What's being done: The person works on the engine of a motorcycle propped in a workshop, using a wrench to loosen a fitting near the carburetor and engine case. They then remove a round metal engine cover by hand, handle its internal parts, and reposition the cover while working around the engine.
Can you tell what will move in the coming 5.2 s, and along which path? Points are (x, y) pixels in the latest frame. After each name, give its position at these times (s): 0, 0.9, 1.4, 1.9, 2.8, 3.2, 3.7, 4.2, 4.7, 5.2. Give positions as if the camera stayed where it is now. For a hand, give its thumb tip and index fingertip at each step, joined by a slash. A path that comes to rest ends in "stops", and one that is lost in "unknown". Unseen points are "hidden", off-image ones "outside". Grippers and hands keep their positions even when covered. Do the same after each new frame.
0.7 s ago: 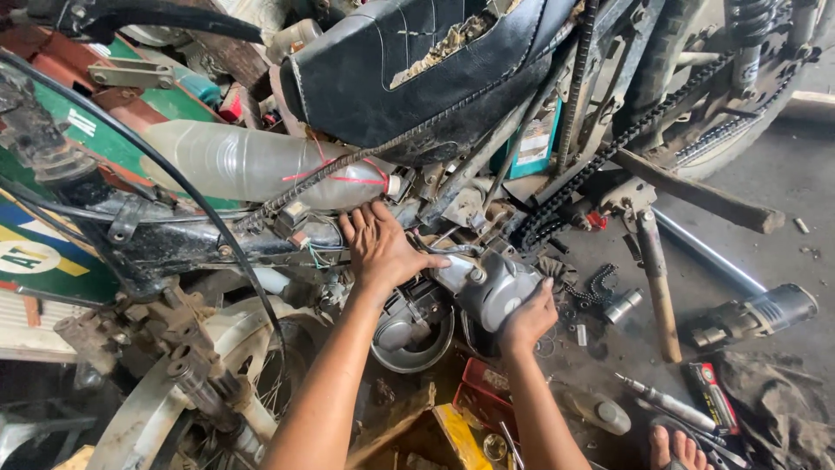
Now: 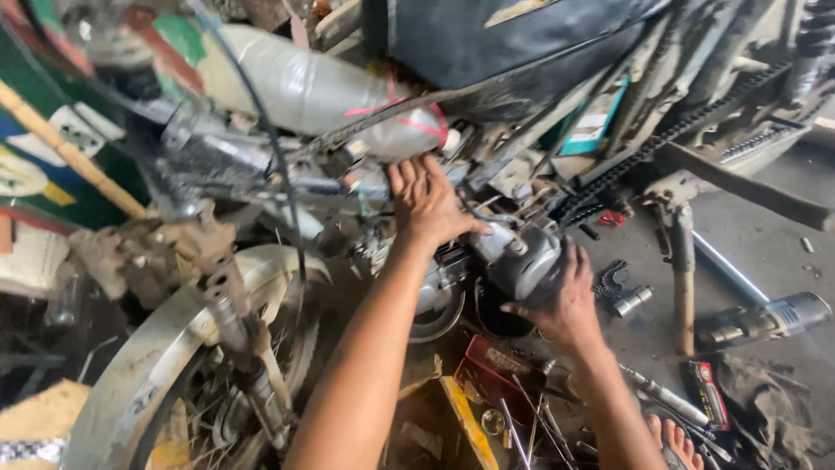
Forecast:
right hand: (507, 308)/(572, 239) (512, 312)/(566, 250) (509, 310)/(571, 250) (497, 310)/(553, 250) (569, 274)/(617, 241) (567, 266)/(590, 239) (498, 296)/(571, 244) (503, 305)/(571, 245) stops

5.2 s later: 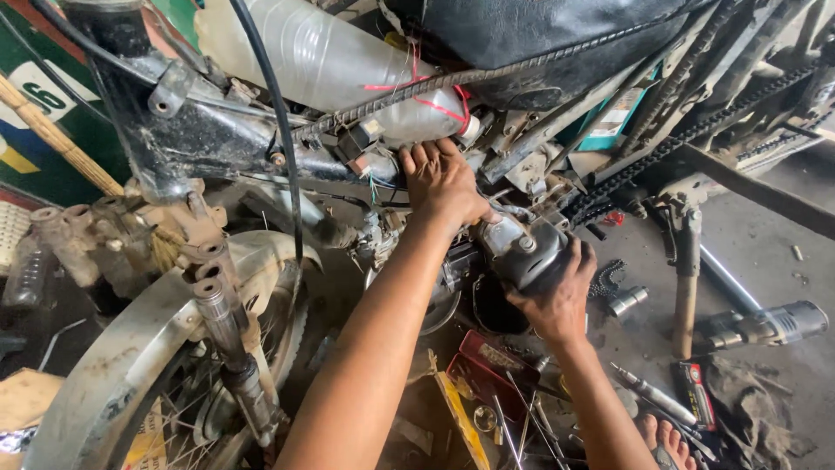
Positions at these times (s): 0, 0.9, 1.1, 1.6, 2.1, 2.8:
round grey metal engine cover: (528, 253) (527, 253) (534, 254) (539, 247) (530, 253) (551, 257)
left hand: (494, 220)/(426, 133) (492, 220)/(433, 137) (498, 210)/(448, 146) (537, 292)/(544, 285) (516, 288)/(523, 278) (503, 286)/(526, 284)
right hand: (505, 299)/(579, 239) (507, 292)/(575, 237) (519, 277)/(582, 237) (552, 205)/(582, 190) (538, 210)/(558, 198) (584, 210)/(594, 196)

